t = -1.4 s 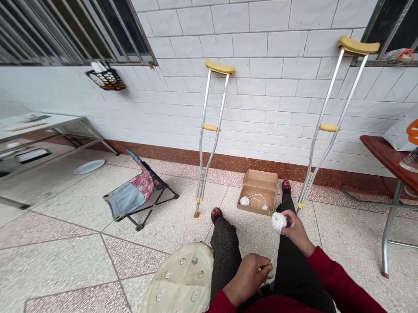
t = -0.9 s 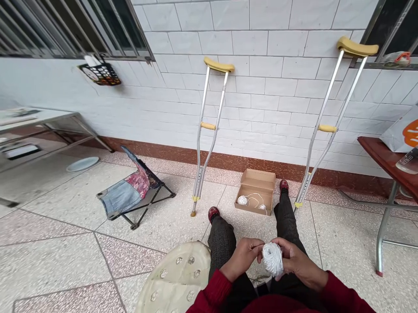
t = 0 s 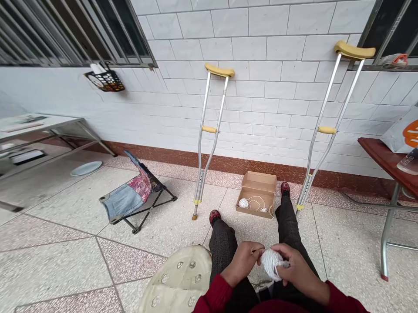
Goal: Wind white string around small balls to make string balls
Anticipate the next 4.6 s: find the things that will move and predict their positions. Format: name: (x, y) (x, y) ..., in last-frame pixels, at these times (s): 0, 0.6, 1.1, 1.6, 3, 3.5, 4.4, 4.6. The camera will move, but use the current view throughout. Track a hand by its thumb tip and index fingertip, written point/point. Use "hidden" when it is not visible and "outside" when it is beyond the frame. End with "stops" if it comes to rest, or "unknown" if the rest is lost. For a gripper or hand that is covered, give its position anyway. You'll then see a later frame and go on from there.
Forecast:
white string ball: (272, 264) (268, 276) (274, 231) (272, 266) (273, 236) (272, 258) (277, 234) (278, 218)
left hand: (264, 250)/(260, 265) (260, 248)/(258, 258) (271, 266)/(267, 281) (268, 249)/(262, 264) unknown
right hand: (277, 273)/(269, 254) (276, 277)/(267, 263) (278, 238)/(273, 228) (276, 268)/(270, 256) (275, 241)/(272, 229) (277, 260)/(272, 247) (282, 233)/(279, 227) (280, 226)/(279, 215)

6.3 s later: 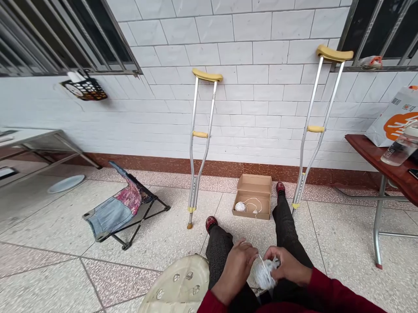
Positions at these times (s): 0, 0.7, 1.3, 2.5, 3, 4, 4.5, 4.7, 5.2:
white string ball: (265, 273) (265, 276) (265, 276) (267, 253) (266, 264) (266, 273) (263, 273) (261, 281) (270, 234)
left hand: (259, 255)/(258, 266) (262, 254)/(261, 267) (262, 259)/(259, 270) (262, 256)/(262, 273) (262, 263)/(260, 274) (262, 253)/(260, 269) (256, 265)/(257, 275) (257, 253)/(256, 266) (271, 276)/(269, 292)
right hand: (271, 275)/(268, 261) (271, 278)/(267, 264) (274, 278)/(267, 264) (271, 261)/(269, 243) (273, 268)/(264, 252) (270, 282)/(265, 254) (270, 274)/(259, 260) (267, 291)/(259, 266) (275, 242)/(270, 229)

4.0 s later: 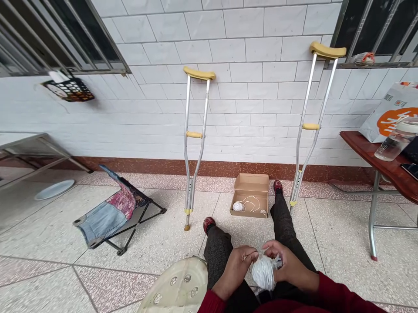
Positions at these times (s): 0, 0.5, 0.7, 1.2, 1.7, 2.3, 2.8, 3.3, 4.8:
white string ball: (264, 272) (261, 272) (259, 280) (267, 232) (266, 274) (261, 269) (262, 255) (260, 279) (266, 265)
left hand: (259, 252)/(257, 268) (254, 264)/(255, 274) (254, 253)/(253, 266) (268, 274)/(267, 291) (257, 254)/(256, 268) (254, 263)/(254, 275) (263, 263)/(260, 282) (254, 256)/(251, 268) (256, 267)/(255, 278)
right hand: (268, 281)/(262, 253) (267, 272)/(257, 259) (264, 290)/(256, 266) (272, 241)/(267, 227) (269, 279)/(263, 265) (268, 268)/(258, 254) (263, 259)/(260, 245) (271, 278)/(258, 264) (271, 266)/(261, 256)

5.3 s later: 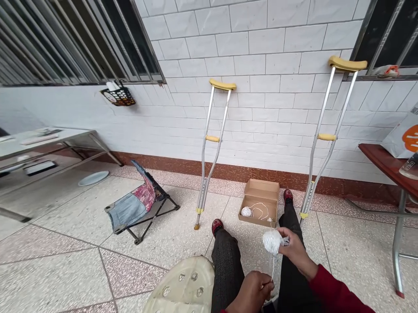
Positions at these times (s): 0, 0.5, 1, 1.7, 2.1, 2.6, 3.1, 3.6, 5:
white string ball: (272, 242) (276, 279) (272, 277) (274, 264) (280, 261) (272, 292) (275, 250) (279, 240) (274, 255)
left hand: (270, 282)/(268, 298) (269, 263)/(264, 281) (264, 273)/(261, 284) (267, 279)/(264, 289) (274, 264)/(272, 284) (267, 265)/(263, 279) (270, 275)/(265, 290) (275, 270)/(271, 290) (275, 261)/(274, 278)
right hand: (277, 252)/(274, 237) (279, 288)/(273, 270) (279, 280)/(272, 266) (282, 269)/(274, 255) (283, 264)/(279, 252) (280, 298)/(274, 280) (279, 256)/(278, 245) (280, 249)/(280, 240) (277, 261)/(275, 243)

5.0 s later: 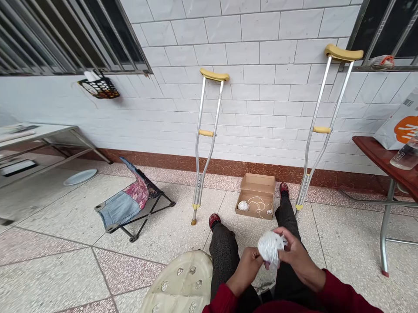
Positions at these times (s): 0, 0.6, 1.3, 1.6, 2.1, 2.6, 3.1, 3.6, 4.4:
white string ball: (270, 248) (269, 273) (268, 271) (271, 231) (269, 270) (268, 277) (269, 236) (273, 248) (273, 250)
left hand: (271, 253)/(271, 269) (264, 252)/(262, 268) (268, 250)/(263, 266) (272, 271)/(269, 289) (264, 252)/(261, 268) (262, 257)/(258, 270) (266, 270)/(263, 284) (268, 257)/(267, 275) (265, 252)/(266, 266)
right hand: (273, 253)/(271, 236) (273, 277)/(265, 255) (274, 278)/(270, 261) (274, 237)/(273, 223) (273, 273)/(267, 256) (275, 282)/(268, 263) (275, 245)/(273, 233) (275, 252)/(274, 241) (276, 252)/(271, 239)

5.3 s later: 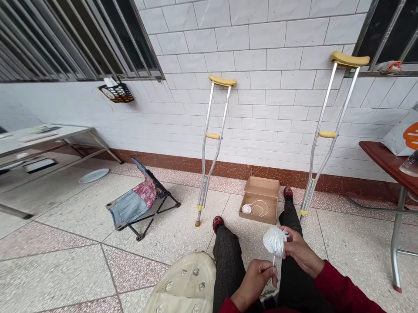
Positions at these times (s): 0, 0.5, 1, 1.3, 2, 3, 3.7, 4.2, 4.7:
white string ball: (274, 242) (281, 281) (283, 268) (276, 255) (281, 236) (269, 277) (276, 241) (269, 278) (272, 249)
left hand: (278, 266)/(278, 285) (272, 265)/(268, 277) (268, 273)/(269, 283) (255, 246)/(256, 244) (271, 263)/(274, 274) (266, 263)/(264, 273) (276, 277)/(269, 296) (266, 255)/(264, 270) (271, 279)/(265, 292)
right hand: (278, 247)/(274, 231) (286, 279)/(276, 265) (288, 272)/(274, 253) (280, 256)/(269, 241) (284, 237)/(275, 225) (277, 282)/(268, 264) (277, 244)/(274, 232) (273, 281)/(264, 266) (272, 261)/(268, 244)

